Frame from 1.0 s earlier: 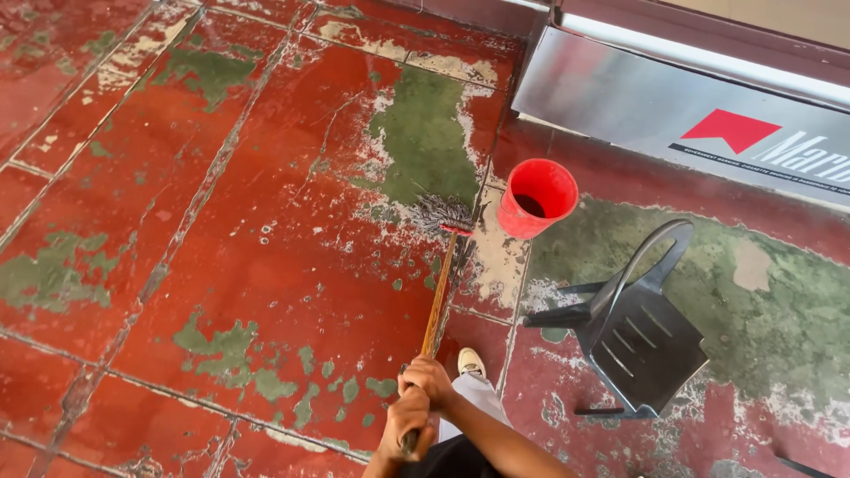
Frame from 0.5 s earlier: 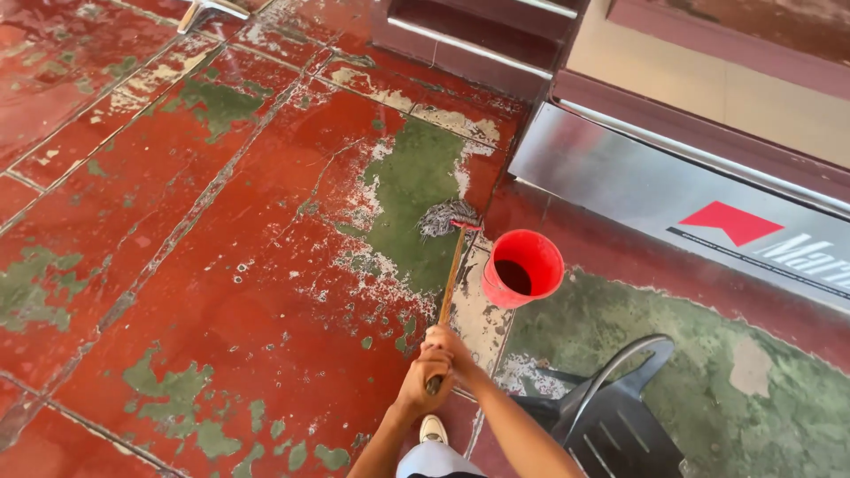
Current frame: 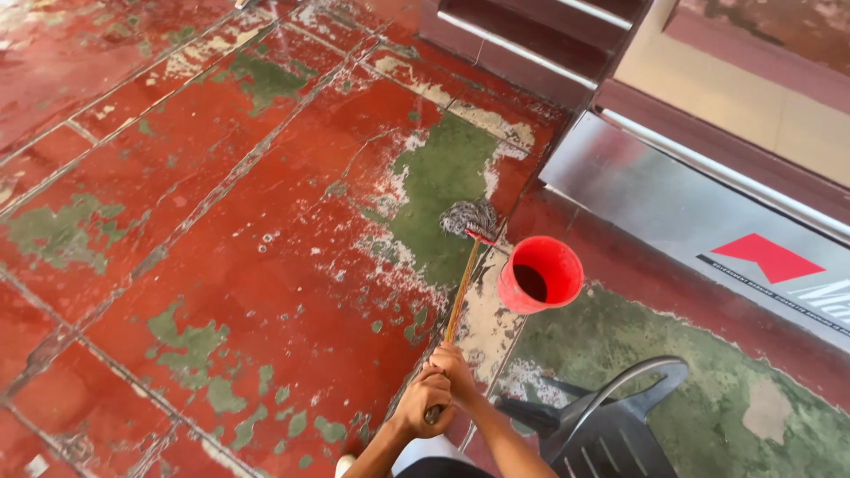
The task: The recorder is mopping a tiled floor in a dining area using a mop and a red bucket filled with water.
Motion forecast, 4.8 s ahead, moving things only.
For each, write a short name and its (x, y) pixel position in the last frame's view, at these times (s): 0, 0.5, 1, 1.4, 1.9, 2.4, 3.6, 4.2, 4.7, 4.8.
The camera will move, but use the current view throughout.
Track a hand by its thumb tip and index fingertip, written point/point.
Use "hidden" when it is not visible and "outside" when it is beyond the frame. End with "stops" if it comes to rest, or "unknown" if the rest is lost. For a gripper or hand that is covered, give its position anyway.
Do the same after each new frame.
string mop with wooden handle: (461, 293) (419, 364) (429, 350) (483, 332) (604, 364) (644, 406) (566, 273) (525, 249) (543, 243) (549, 245)
dark gray plastic chair: (600, 432) (600, 432) (600, 432) (600, 432) (600, 432) outside outside stops
left hand: (449, 412)/(441, 413) outside outside (524, 436)/(504, 436) outside/(662, 430) outside (582, 280)/(578, 278) (544, 246)/(539, 255) (580, 240)/(574, 242) (588, 243)/(580, 244)
right hand: (426, 363)/(441, 369) (379, 461)/(395, 469) (394, 418)/(408, 424) (482, 397)/(482, 377) (649, 476)/(678, 472) outside (558, 297)/(566, 281) (514, 256)/(518, 256) (522, 265)/(524, 261) (529, 264)/(529, 263)

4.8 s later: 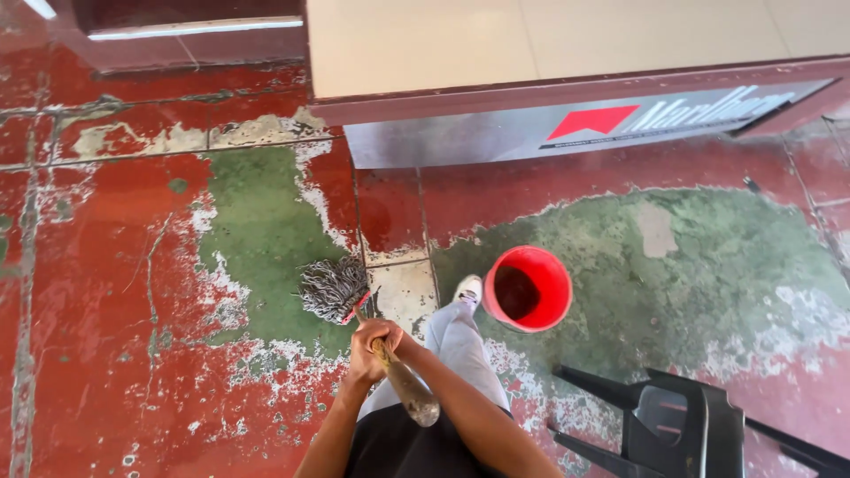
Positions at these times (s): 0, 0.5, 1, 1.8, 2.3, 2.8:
string mop with wooden handle: (368, 329) (467, 326) (539, 332) (559, 293) (549, 213) (532, 162)
left hand: (399, 333)/(392, 338) (523, 347)/(518, 349) (582, 343)/(573, 343) (598, 297)/(589, 300) (574, 209)/(558, 209) (547, 154)/(531, 150)
right hand: (365, 340)/(365, 338) (479, 334)/(473, 332) (526, 338)/(524, 329) (536, 308)/(536, 291) (520, 240)/(526, 223) (525, 180)/(532, 160)

